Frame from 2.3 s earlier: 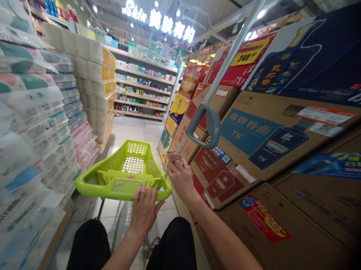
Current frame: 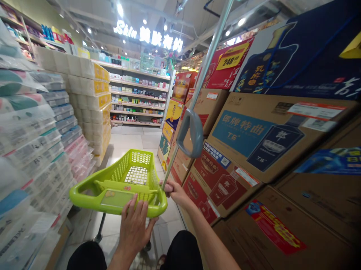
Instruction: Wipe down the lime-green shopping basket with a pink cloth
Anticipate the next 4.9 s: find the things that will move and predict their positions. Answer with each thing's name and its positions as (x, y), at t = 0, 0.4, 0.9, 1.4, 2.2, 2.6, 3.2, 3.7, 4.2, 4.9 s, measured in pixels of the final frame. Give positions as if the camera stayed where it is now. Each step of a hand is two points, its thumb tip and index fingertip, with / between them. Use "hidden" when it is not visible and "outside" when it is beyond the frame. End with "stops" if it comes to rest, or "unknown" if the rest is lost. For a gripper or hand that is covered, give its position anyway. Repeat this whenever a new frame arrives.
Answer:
lime-green shopping basket cart: (129, 182) (129, 181) (128, 182) (125, 181) (127, 178) (132, 177) (133, 170) (130, 171) (129, 173) (132, 174)
pink cloth: (165, 187) (163, 193) (161, 195) (159, 199) (157, 198) (173, 189) (155, 175) (150, 177) (146, 179) (163, 177)
left hand: (154, 214)/(149, 204) (150, 215)/(144, 204) (141, 215)/(135, 200) (128, 212)/(124, 196) (131, 211)/(132, 196) (141, 209)/(139, 192) (123, 188)/(120, 182) (128, 194)/(125, 187) (130, 197)/(127, 190) (129, 198)/(126, 190)
right hand: (168, 193)/(159, 184) (167, 198)/(158, 189) (170, 207)/(158, 198) (162, 216)/(151, 205) (157, 219)/(147, 207) (172, 202)/(164, 193) (148, 190)/(142, 182) (149, 190)/(142, 182) (147, 188)/(139, 183) (161, 183)/(155, 176)

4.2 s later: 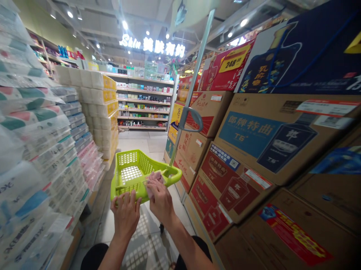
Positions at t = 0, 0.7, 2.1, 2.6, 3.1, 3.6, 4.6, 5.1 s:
lime-green shopping basket cart: (138, 175) (140, 176) (143, 176) (142, 178) (142, 181) (138, 183) (127, 189) (123, 189)
pink cloth: (154, 181) (171, 179) (159, 183) (163, 184) (177, 182) (179, 184) (167, 185) (161, 174)
left hand: (139, 198)/(136, 191) (138, 199)/(135, 191) (142, 201)/(139, 192) (155, 201)/(154, 193) (154, 210)/(152, 200) (160, 212)/(156, 200) (160, 214)/(158, 199) (159, 215)/(158, 200)
right hand: (155, 190)/(148, 185) (169, 185)/(163, 178) (159, 197)/(151, 188) (164, 199)/(157, 190) (175, 197)/(169, 185) (177, 198)/(171, 187) (171, 194)/(162, 190) (161, 173)/(159, 173)

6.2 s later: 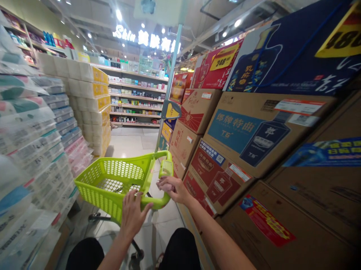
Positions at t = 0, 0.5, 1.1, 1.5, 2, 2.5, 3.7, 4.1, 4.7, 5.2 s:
lime-green shopping basket cart: (118, 184) (124, 182) (121, 186) (118, 189) (112, 194) stops
pink cloth: (165, 185) (171, 184) (172, 186) (170, 183) (168, 186) (161, 193) hidden (158, 198) (159, 194) (159, 193)
left hand: (149, 202)/(143, 195) (140, 197)/(139, 192) (145, 197)/(141, 192) (149, 196)/(144, 192) (144, 200)/(139, 195) (144, 204)/(141, 196) stops
right hand: (167, 188)/(162, 189) (174, 190)/(168, 186) (174, 189)/(167, 186) (164, 196)/(159, 187) (166, 192)/(162, 182) (154, 202)/(156, 192) unknown

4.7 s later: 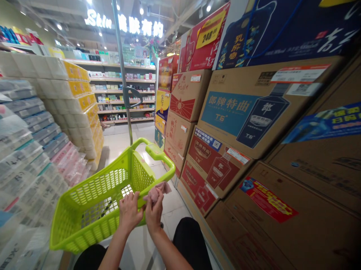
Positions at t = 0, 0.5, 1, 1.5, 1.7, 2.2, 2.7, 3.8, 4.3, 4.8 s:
pink cloth: (157, 192) (158, 191) (165, 187) (159, 187) (161, 181) (143, 196) (142, 198) (126, 208) (117, 214) (142, 201)
left hand: (142, 204)/(140, 195) (142, 204)/(139, 195) (142, 204)/(140, 195) (142, 205)/(140, 195) (142, 205)/(140, 195) (138, 209)/(138, 199) (139, 210)/(139, 199) (114, 217)/(109, 219) (116, 218)/(113, 216) (118, 215)/(113, 218)
right hand: (153, 194)/(158, 187) (152, 194)/(157, 186) (161, 187)/(165, 182) (155, 194)/(155, 184) (158, 192)/(153, 182) (143, 199)/(141, 196) (143, 201)/(143, 197) (128, 212)/(129, 207) (118, 217)/(119, 212) (145, 202)/(141, 199)

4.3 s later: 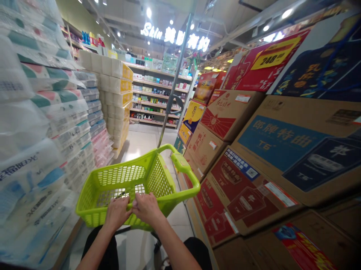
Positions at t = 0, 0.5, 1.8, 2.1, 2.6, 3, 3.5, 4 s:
lime-green shopping basket cart: (132, 189) (132, 189) (139, 187) (145, 188) (149, 184) (148, 181) (147, 174) (146, 172)
pink cloth: (135, 203) (160, 200) (143, 202) (151, 199) (134, 204) (146, 196) (136, 196) (128, 201)
left hand: (132, 207)/(130, 204) (135, 205)/(130, 205) (115, 207)/(112, 206) (118, 208)/(116, 206) (121, 207)/(117, 202) (114, 214)/(115, 200) (116, 212)/(123, 198) (121, 212)/(125, 200)
right hand: (136, 206)/(138, 202) (163, 203)/(160, 198) (147, 201)/(145, 199) (154, 203)/(152, 199) (136, 204)/(136, 200) (141, 200)/(142, 192) (138, 198)/(138, 194) (129, 200)/(129, 196)

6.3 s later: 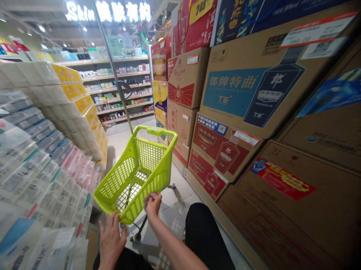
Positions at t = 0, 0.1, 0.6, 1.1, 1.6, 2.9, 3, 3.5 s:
lime-green shopping basket cart: (137, 177) (136, 176) (135, 174) (134, 175) (135, 175) (138, 184) (140, 184) (145, 183)
pink cloth: (150, 199) (152, 192) (154, 180) (163, 171) (173, 156) (158, 170) (154, 178) (163, 181)
left hand: (122, 224)/(119, 216) (123, 221)/(120, 212) (142, 197)/(140, 187) (151, 185)/(146, 176) (151, 187)/(146, 178) (132, 209)/(131, 210) (139, 206)/(137, 205) (135, 208)/(134, 218)
right hand: (150, 195)/(153, 190) (151, 190)/(156, 185) (154, 182)/(156, 175) (161, 172)/(162, 166) (173, 161)/(173, 153) (161, 174)/(153, 170) (157, 184)/(150, 183) (158, 185)/(158, 179)

